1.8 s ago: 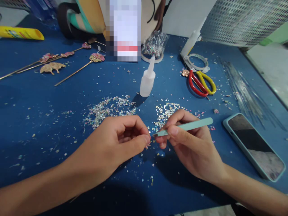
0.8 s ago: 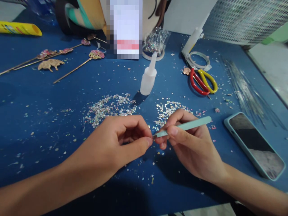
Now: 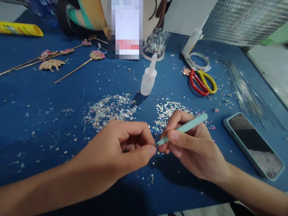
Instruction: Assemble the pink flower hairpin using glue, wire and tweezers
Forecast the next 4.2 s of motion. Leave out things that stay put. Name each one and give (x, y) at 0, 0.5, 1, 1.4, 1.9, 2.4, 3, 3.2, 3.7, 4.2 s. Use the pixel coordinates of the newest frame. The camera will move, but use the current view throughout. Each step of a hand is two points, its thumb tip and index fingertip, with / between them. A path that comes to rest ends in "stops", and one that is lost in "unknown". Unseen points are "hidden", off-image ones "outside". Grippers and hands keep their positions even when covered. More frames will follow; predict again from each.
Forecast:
mint green tweezers: (182, 130) (179, 134) (188, 133) (195, 133) (192, 134) (189, 130) (185, 136) (182, 134) (184, 132) (193, 134)
left hand: (157, 150)/(149, 161) (157, 156)/(149, 170) (161, 154)/(155, 166) (158, 154)/(156, 165) (154, 155)/(154, 169) (155, 146)/(160, 162) (154, 154)/(161, 172) (158, 153)/(159, 171) (158, 152)/(167, 162) (155, 147)/(160, 162)
right hand: (165, 132)/(173, 135) (165, 135)/(174, 138) (178, 133)/(179, 136) (164, 150)/(174, 146) (162, 155)/(173, 150) (169, 133)/(176, 145) (169, 140)/(178, 153) (172, 138)/(178, 151) (171, 129)/(179, 146) (170, 133)/(179, 147)

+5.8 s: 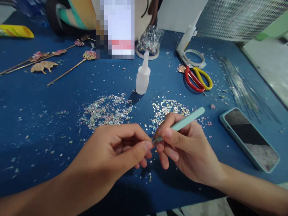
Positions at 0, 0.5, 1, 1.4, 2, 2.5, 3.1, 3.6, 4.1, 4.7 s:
left hand: (152, 142)/(160, 156) (151, 145)/(159, 161) (150, 144)/(163, 162) (151, 144)/(161, 154) (157, 152)/(155, 157) (152, 148)/(158, 151) (150, 144)/(158, 158) (150, 145)/(161, 156) (150, 145)/(154, 160) (149, 148)/(159, 165)
right hand: (158, 129)/(165, 140) (160, 128)/(168, 140) (156, 128)/(164, 140) (159, 129)/(170, 141) (157, 130)/(169, 141) (162, 123)/(172, 139) (157, 128)/(167, 141) (159, 123)/(169, 141) (158, 125)/(166, 139) (159, 128)/(168, 142)

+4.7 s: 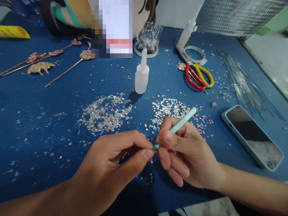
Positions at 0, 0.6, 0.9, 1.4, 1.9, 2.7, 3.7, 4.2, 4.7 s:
mint green tweezers: (175, 128) (174, 130) (172, 127) (198, 109) (174, 147) (163, 143) stops
gold hairpin with pink lotus flower: (126, 155) (126, 155) (126, 155) (126, 155) (126, 155) (126, 155) (126, 155) (126, 155) (133, 147)
left hand: (149, 149)/(159, 167) (153, 151)/(156, 165) (153, 147)/(159, 161) (153, 149)/(161, 161) (158, 162)/(161, 168) (155, 182)/(159, 188) (156, 181)/(152, 200) (155, 178)/(155, 203) (128, 144)/(125, 151)
right hand: (158, 130)/(169, 143) (159, 130)/(169, 144) (159, 123)/(170, 138) (166, 127)/(186, 138) (184, 151)/(178, 151) (166, 168)/(159, 187) (168, 181)/(161, 189) (170, 179)/(164, 190) (171, 154)/(167, 162)

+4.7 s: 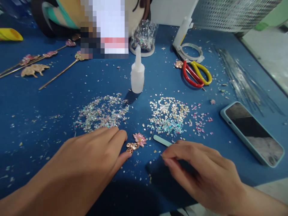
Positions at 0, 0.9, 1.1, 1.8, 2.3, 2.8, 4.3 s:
gold hairpin with pink lotus flower: (130, 148) (144, 157) (147, 160) (147, 161) (147, 160) (148, 159) (146, 151)
left hand: (125, 145)/(123, 152) (163, 153)/(153, 149) (159, 163)/(145, 162) (153, 170)/(136, 172) (155, 172)/(141, 168) (159, 172)/(140, 163) (155, 158)/(139, 154)
right hand: (168, 154)/(165, 162) (164, 150)/(156, 157) (161, 148)/(153, 157) (157, 145)/(148, 158) (159, 149)/(149, 157) (165, 155)/(149, 157) (185, 172)/(171, 194)

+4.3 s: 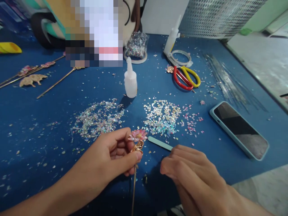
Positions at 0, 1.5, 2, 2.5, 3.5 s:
gold hairpin with pink lotus flower: (137, 150) hidden hidden (132, 154) (112, 139)
right hand: (172, 166)/(161, 188) (199, 134)/(192, 133) (196, 138)/(187, 138) (180, 149)/(178, 152) (162, 128)/(160, 135)

